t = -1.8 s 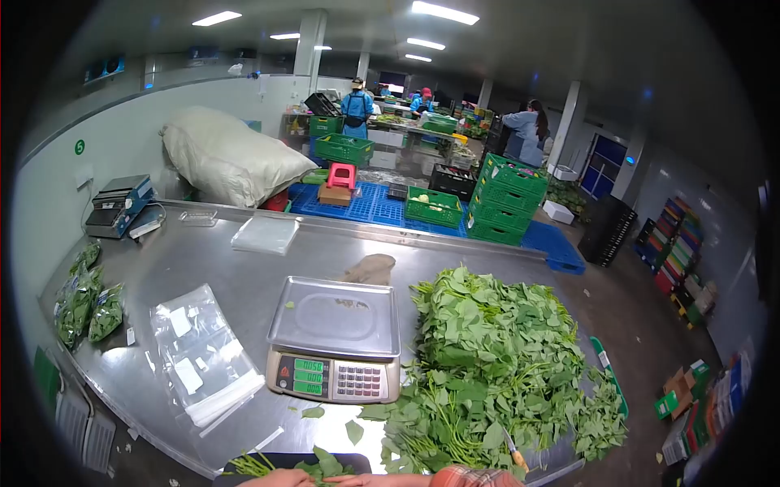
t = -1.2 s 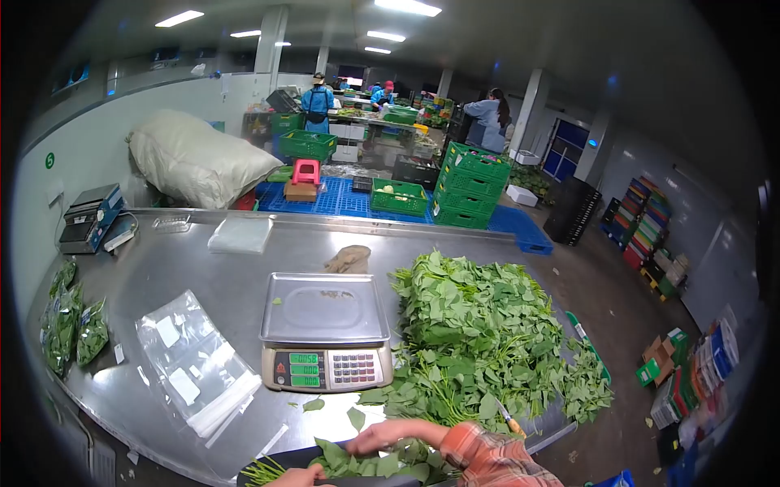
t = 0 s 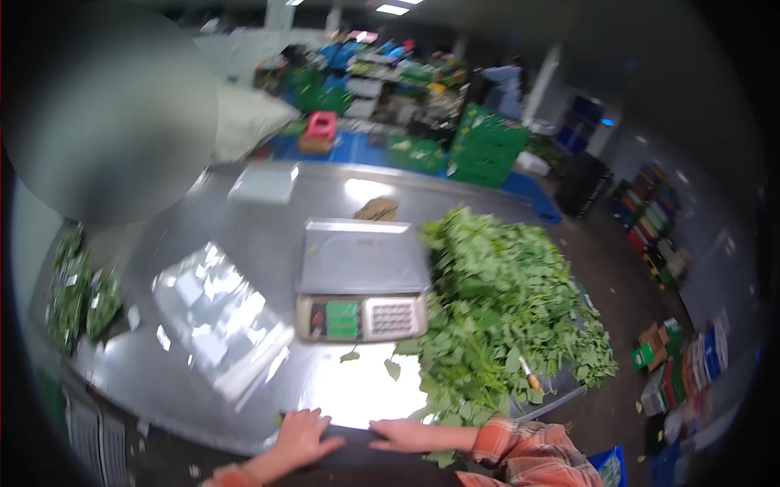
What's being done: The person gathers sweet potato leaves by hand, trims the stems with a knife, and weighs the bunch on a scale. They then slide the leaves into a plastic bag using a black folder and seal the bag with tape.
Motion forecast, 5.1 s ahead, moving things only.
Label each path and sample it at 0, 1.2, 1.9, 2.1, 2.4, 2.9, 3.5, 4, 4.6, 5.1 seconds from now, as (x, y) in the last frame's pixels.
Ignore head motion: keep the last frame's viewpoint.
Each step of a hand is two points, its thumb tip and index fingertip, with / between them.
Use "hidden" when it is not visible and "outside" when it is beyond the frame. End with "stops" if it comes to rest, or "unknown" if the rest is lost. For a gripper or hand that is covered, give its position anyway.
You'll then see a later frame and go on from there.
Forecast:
black flexible plastic folder sheet: (353, 453) (385, 450) (363, 411) (359, 413) (330, 376) (320, 370) (299, 407) (345, 392) (358, 388) (433, 92)
bunch of sweet potato leaves: hidden hidden hidden hidden (404, 432) (389, 429) (287, 413) (315, 415) (349, 379) (341, 385)
clear plastic bag with label: (222, 319) (222, 319) (233, 342) (276, 387) (270, 333) (279, 338) (286, 397) (320, 399) (351, 395) (343, 378)
left hand: (339, 437)/(329, 423) (332, 425)/(328, 414) (283, 390)/(284, 385) (328, 420)/(330, 413) (284, 407)/(283, 400) (281, 392)/(288, 375) (272, 449)/(265, 433) (243, 386)/(255, 367) (359, 439)/(303, 369) (317, 383)/(303, 352)
right hand: (372, 444)/(374, 431) (400, 463)/(408, 449) (385, 432)/(382, 392) (363, 423)/(356, 379) (334, 383)/(330, 349) (317, 375)/(314, 338) (345, 433)/(355, 433) (375, 359)/(398, 365) (387, 412)/(389, 400) (542, 129)/(534, 118)

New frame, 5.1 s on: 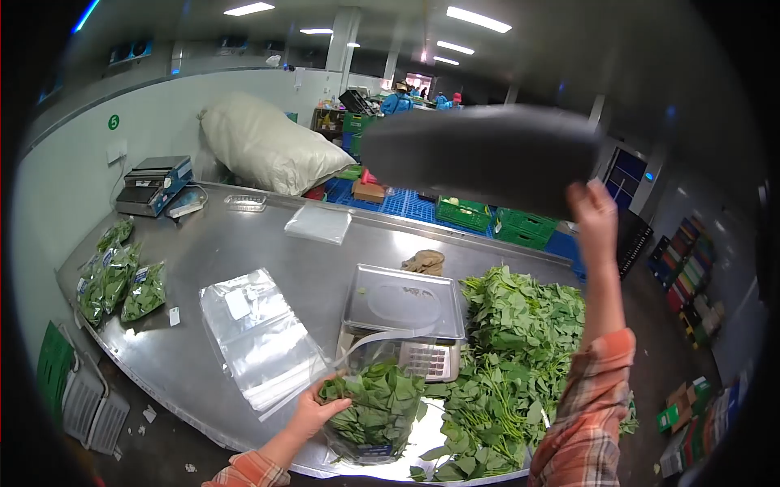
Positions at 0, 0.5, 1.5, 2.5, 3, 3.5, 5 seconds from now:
black flexible plastic folder sheet: (481, 158) (427, 269) stops
bunch of sweet potato leaves: (372, 408) (429, 414) (322, 486) outside outside outside (141, 285)
clear plastic bag with label: (372, 408) (395, 417) (324, 471) outside (307, 485) (311, 480) (140, 285)
left hand: (351, 402)/(343, 375) (341, 403)/(347, 396) outside outside outside outside (145, 291)/(152, 288)
right hand: (568, 198)/(562, 188) (421, 387)/(411, 383) (421, 485)/(415, 480) outside outside (372, 485)/(363, 481) (398, 451)/(389, 455)

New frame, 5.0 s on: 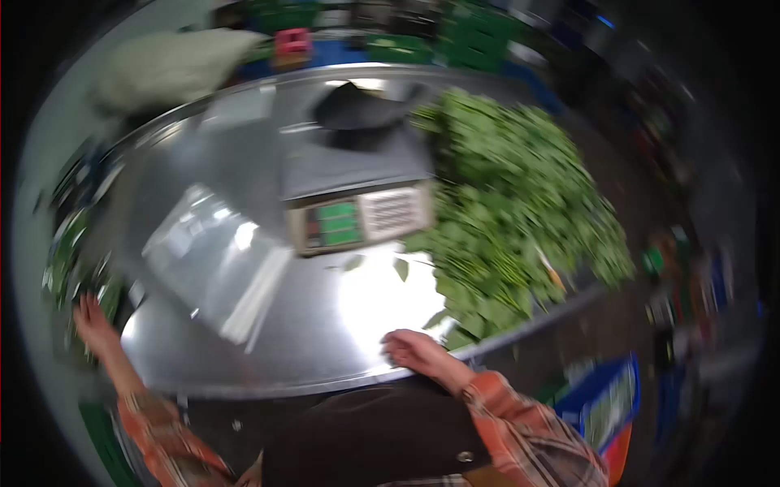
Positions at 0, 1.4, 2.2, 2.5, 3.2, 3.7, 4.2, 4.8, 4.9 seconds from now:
bunch of sweet potato leaves: (83, 298) (152, 270) stops
clear plastic bag with label: (83, 298) (152, 270) stops
bunch of long-stemmed sweet potato leaves: hidden (492, 257) (477, 299) (490, 242) (486, 254) (480, 261) (484, 244) (485, 247) (469, 250)
single leafy sprig: hidden hidden hidden hidden (512, 264) (636, 191) hidden hidden hidden
left hand: (88, 301)/(93, 290) (495, 263)/(492, 264) (481, 318)/(492, 316) (510, 266)/(506, 266) (503, 262)/(502, 264) (487, 270)/(493, 274) (506, 258)/(504, 267) (502, 266)/(500, 273) (477, 262)/(478, 267)
right hand: (396, 335)/(388, 342) (503, 279)/(498, 278) (518, 258)/(519, 255) (532, 281)/(533, 276) (518, 282)/(514, 283) (574, 225)/(570, 222) (527, 292)/(526, 284) (518, 250)/(505, 257) (532, 245)/(521, 249)

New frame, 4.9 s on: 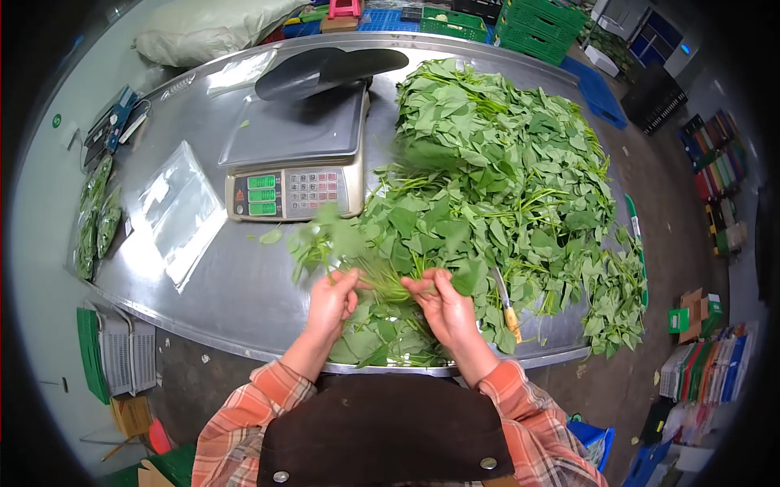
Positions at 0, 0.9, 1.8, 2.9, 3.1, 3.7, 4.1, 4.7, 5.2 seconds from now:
bunch of long-stemmed sweet potato leaves: (341, 253) (312, 260) (380, 269) (316, 255) (304, 252) (350, 247) (353, 251) (349, 246) (329, 227)
left hand: (354, 272)/(361, 278) (340, 286)/(339, 281) (401, 303)/(401, 307) (327, 277)/(332, 275) (333, 283)/(339, 274) (384, 283)/(384, 284) (381, 291)/(379, 293) (359, 275)/(360, 282) (339, 266)/(341, 279)
right hand: (444, 271)/(428, 273) (443, 302)/(457, 293) (413, 297)/(405, 293) (438, 319)/(450, 307) (474, 269)/(479, 273) (422, 322)/(424, 315) (439, 305)/(430, 310) (396, 309)/(390, 312) (414, 302)/(409, 289)

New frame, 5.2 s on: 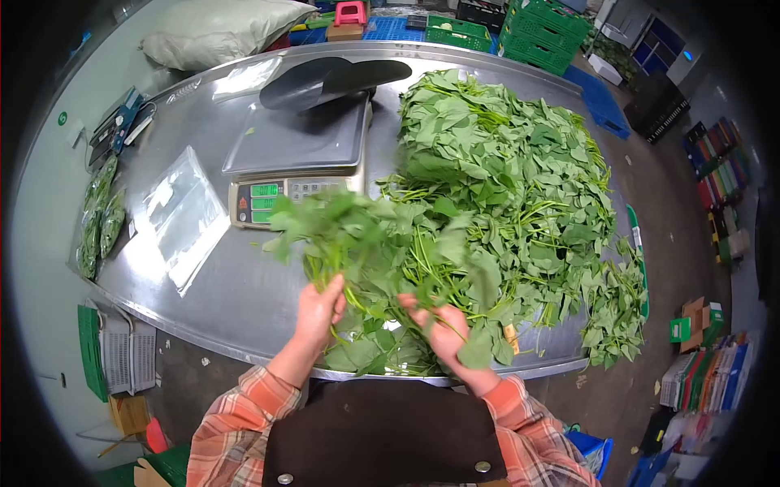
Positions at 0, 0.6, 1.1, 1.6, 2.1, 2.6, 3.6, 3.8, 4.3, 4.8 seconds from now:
bunch of long-stemmed sweet potato leaves: (329, 237) (358, 261) (345, 244) (333, 261) (311, 263) (318, 269) (310, 283) (326, 284) (286, 284) (309, 288)
left hand: (339, 276)/(340, 289) (372, 286)/(382, 289) (355, 259)/(359, 267) (363, 291)/(368, 282) (333, 271)/(342, 271) (341, 280)/(351, 279) (332, 296)/(350, 304) (342, 298)/(363, 310) (321, 292)/(332, 280) (362, 303)/(371, 302)
right hand: (411, 313)/(406, 300) (407, 307)/(397, 298) (439, 346)/(425, 341) (395, 315)/(397, 304) (395, 315)/(402, 291) (372, 327)/(376, 304) (384, 338)/(388, 331) (361, 365)/(364, 357) (430, 331)/(430, 329) (417, 326)/(427, 324)

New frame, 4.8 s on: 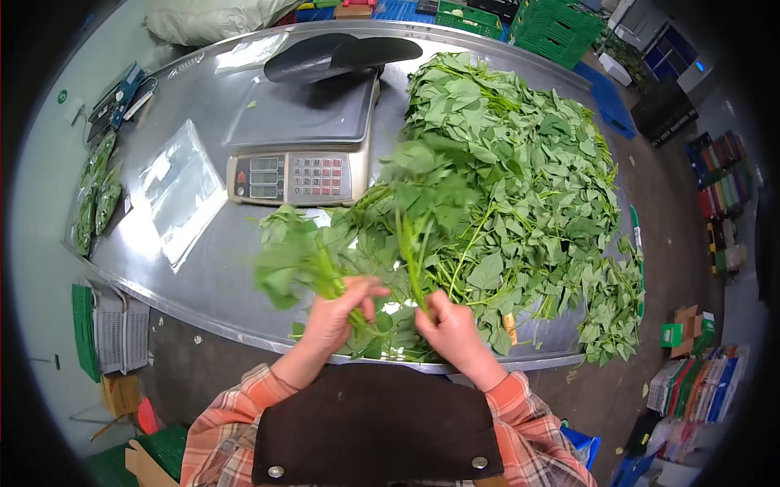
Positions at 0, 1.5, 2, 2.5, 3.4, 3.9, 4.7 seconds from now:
bunch of long-stemmed sweet potato leaves: (307, 265) (292, 270) (210, 272) (222, 280) (322, 261) (299, 244) (300, 236)
left hand: (363, 284)/(372, 284) (322, 292)/(324, 288) (223, 298)/(218, 295) (240, 286)/(250, 287) (350, 299)/(347, 289) (332, 277)/(335, 273) (348, 276)/(351, 272)
right hand: (418, 310)/(429, 309) (356, 303)/(352, 305) (337, 275)/(330, 256) (359, 229)/(343, 223) (365, 299)/(364, 300) (442, 280)/(449, 272) (439, 281)/(443, 282)

